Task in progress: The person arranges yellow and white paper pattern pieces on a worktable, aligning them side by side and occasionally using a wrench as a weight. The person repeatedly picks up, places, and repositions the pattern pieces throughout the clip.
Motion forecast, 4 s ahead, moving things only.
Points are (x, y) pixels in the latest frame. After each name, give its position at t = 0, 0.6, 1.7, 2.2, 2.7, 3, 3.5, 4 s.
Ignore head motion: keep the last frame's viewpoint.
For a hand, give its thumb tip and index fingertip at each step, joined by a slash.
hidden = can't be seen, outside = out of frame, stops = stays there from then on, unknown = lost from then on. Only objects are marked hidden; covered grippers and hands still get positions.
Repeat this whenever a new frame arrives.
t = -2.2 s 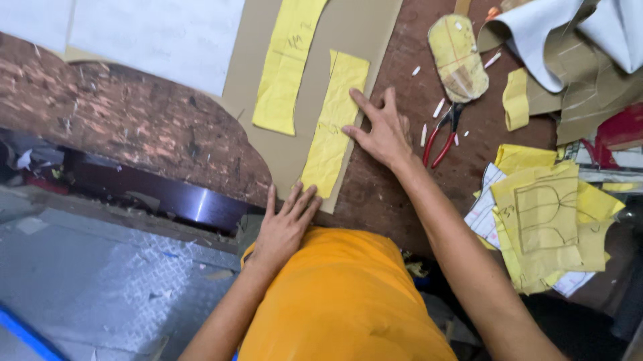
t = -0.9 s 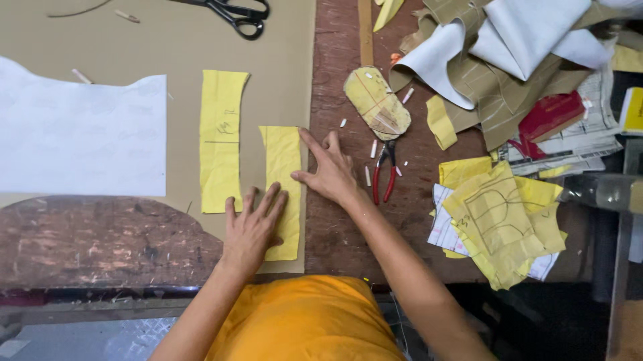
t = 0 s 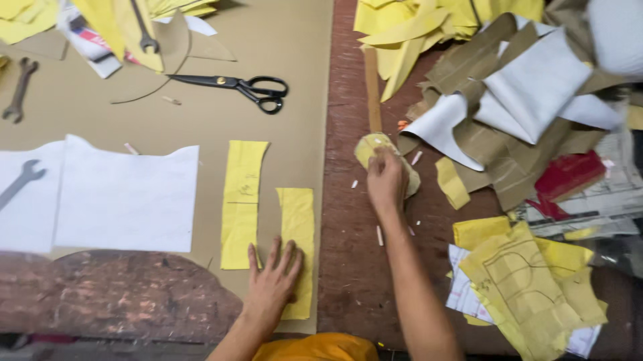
short yellow paper pattern strip: (296, 249) (292, 218) (274, 258) (274, 258) (274, 258) (281, 238) stops
small dark wrench: (20, 90) (20, 90) hidden (233, 238) (284, 230) stops
left hand: (290, 300)/(300, 246) (291, 268)/(295, 233) unknown
right hand: (373, 157)/(379, 146) (259, 260)/(253, 243) (192, 311)/(205, 293) (304, 294)/(319, 277) (290, 301)/(298, 267) (290, 304)/(292, 271) (290, 299)/(295, 264) (288, 303)/(294, 265)

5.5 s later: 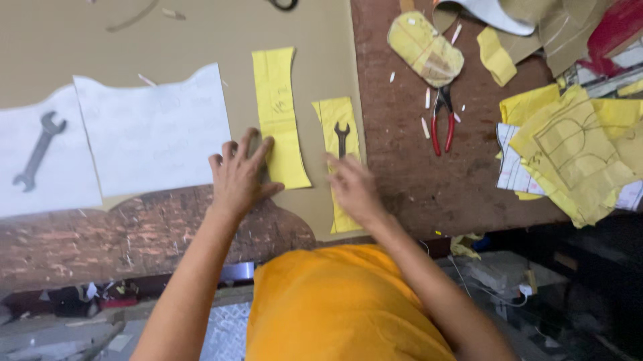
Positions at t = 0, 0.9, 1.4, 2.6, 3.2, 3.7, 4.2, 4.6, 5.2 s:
short yellow paper pattern strip: (341, 162) (341, 162) (341, 162) (341, 162) (341, 162) (341, 162) (341, 162) (341, 162) (354, 150)
long curved yellow paper pattern strip: (279, 120) (271, 109) (269, 103) (287, 126) (287, 126) (287, 126) (287, 126) (292, 135) (277, 135)
small dark wrench: (343, 148) (343, 148) (343, 148) (343, 148) (343, 148) (346, 156) (357, 154) (403, 157) hidden
left hand: (278, 189)/(269, 137) (268, 125)/(262, 58) (268, 117)/(264, 50) (283, 232)/(286, 218) (323, 190)/(324, 162) (319, 199)/(320, 174) (310, 187)/(311, 161) (296, 165)/(283, 126) (273, 151)/(269, 137)
right hand: (331, 178)/(328, 154) (289, 187)/(286, 152) (302, 196)/(304, 173) (372, 175)/(377, 161) (359, 173)/(360, 154) (345, 166)/(355, 146) (356, 162)/(359, 133) (404, 155)/(409, 125) (360, 153)/(360, 144)

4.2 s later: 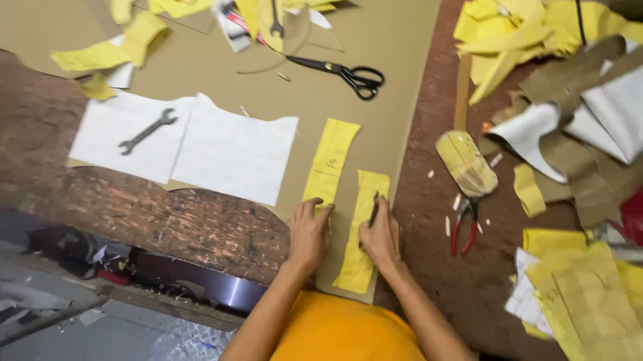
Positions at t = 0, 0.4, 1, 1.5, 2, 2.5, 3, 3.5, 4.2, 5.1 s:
short yellow paper pattern strip: (363, 233) (363, 233) (372, 212) (306, 226) (182, 170) (170, 102) outside stops
long curved yellow paper pattern strip: (328, 170) (325, 177) (315, 172) (290, 221) (166, 164) (164, 98) outside stops
small dark wrench: (373, 216) (413, 234) hidden hidden hidden hidden hidden hidden hidden (414, 228)
mustard-yellow paper pattern strip: (144, 36) (144, 36) (144, 36) (144, 36) (144, 36) (144, 36) (153, 26) (149, 55) (196, 106) (181, 155)
folded yellow paper pattern: (88, 60) (88, 60) (88, 60) (88, 60) (88, 60) (88, 60) (88, 60) (69, 73) (63, 101) (63, 101)
small chalk stick: (245, 111) (245, 111) (245, 111) (245, 111) (245, 111) (241, 113) (237, 115) (229, 113) hidden (208, 116)
left hand: (322, 224)/(331, 203) (318, 203)/(321, 168) (305, 183)/(306, 171) (257, 195)/(262, 169) (120, 136)/(118, 116) (98, 58)/(88, 34) outside (81, 9)/outside (77, 64)/(88, 61) (89, 120)/(105, 100)
right hand: (368, 219)/(379, 196) (412, 231)/(424, 207) (375, 213)/(377, 206) (280, 197)/(282, 189) (130, 146)/(149, 129) (119, 84)/(139, 78) (164, 81)/(170, 70) (161, 82)/(166, 72) (147, 73)/(149, 80) (90, 154)/(121, 125)

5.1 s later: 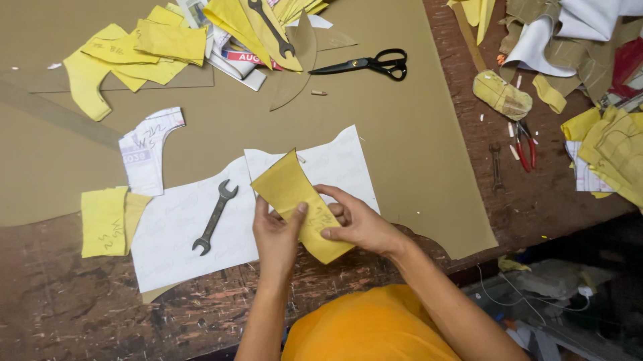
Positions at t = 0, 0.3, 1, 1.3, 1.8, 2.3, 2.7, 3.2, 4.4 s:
mustard-yellow paper pattern strip: (301, 208) (278, 209) (305, 216) (337, 222) (429, 196) (443, 188) (425, 181) (431, 182) (423, 162)
left hand: (302, 207)/(280, 185) (251, 196)/(225, 176) (239, 216)/(224, 202) (283, 215)/(275, 206) (403, 157)/(398, 144) (412, 185)/(402, 171) (406, 203)/(392, 192) (406, 207)/(390, 200) (319, 236)/(304, 216)
right hand: (324, 236)/(314, 197) (343, 246)/(338, 241) (371, 218)/(365, 212) (403, 223)/(399, 220) (482, 230)/(479, 230) (501, 183)/(498, 182) (477, 154)/(479, 149) (482, 160)/(487, 151) (422, 165)/(430, 153)

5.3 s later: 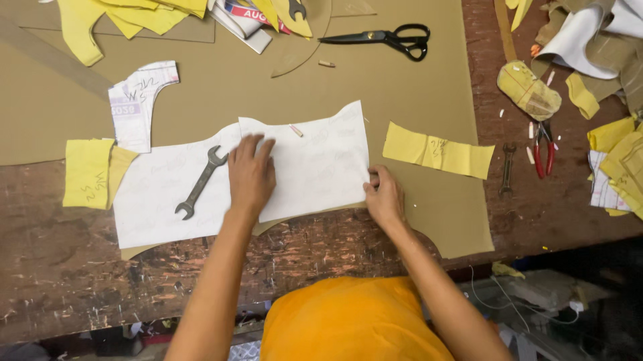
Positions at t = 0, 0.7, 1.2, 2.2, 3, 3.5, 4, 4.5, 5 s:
mustard-yellow paper pattern strip: (437, 152) (437, 152) (466, 144) (566, 142) (562, 150) stops
large white pattern piece: (306, 165) (321, 149) (361, 134) (463, 138) (467, 145) (445, 150) (450, 144) (453, 143) (466, 134)
small chalk stick: (296, 130) (253, 128) (242, 117) stops
left hand: (270, 161)/(273, 140) (252, 129)/(251, 120) (374, 165)/(365, 128) (456, 180)/(446, 147) (439, 147)/(435, 111) (440, 199)/(458, 163) (421, 190)/(402, 147) (442, 188)/(415, 152) (452, 195)/(427, 159)
right hand: (367, 185)/(373, 168) (399, 142)/(401, 119) (472, 154)/(483, 153) (578, 148)/(582, 152) (518, 174)/(523, 151) (516, 172)/(521, 149) (499, 174)/(504, 147) (504, 159)/(509, 150) (530, 128)/(524, 124)

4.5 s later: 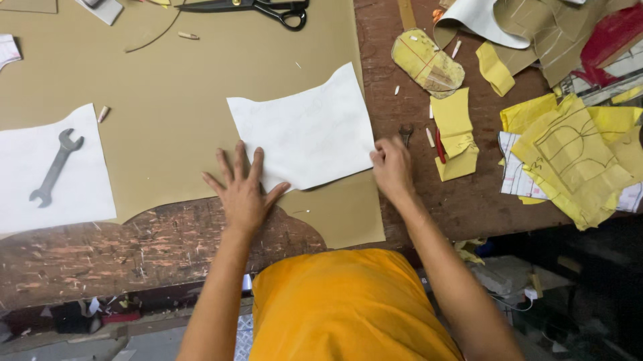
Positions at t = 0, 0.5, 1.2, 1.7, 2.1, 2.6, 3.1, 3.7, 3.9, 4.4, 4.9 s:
large white pattern piece: (304, 135) (310, 125) (304, 125) (308, 138) (218, 135) (125, 151) (131, 158) (173, 157) (175, 159) (142, 153) (129, 159)
small chalk stick: (102, 114) (102, 114) (102, 114) (102, 114) (102, 114) (102, 114) (102, 114) (34, 82) outside stops
left hand: (289, 185)/(258, 146) (297, 192)/(269, 153) (306, 191)/(273, 159) (293, 183)/(258, 156) (199, 191)/(220, 173) (45, 185)/(5, 153) (26, 169)/(15, 144) outside outside (43, 173)/(41, 126) (39, 159)/(30, 117)
right hand: (370, 151)/(376, 141) (382, 117)/(380, 112) (363, 110)/(370, 93) (354, 114)/(353, 109) (206, 119)/(199, 106) (172, 178)/(177, 168) (166, 197)/(188, 166) (177, 171)/(194, 167) (176, 164)/(190, 137) (163, 162)/(167, 122) (175, 150)/(180, 128)

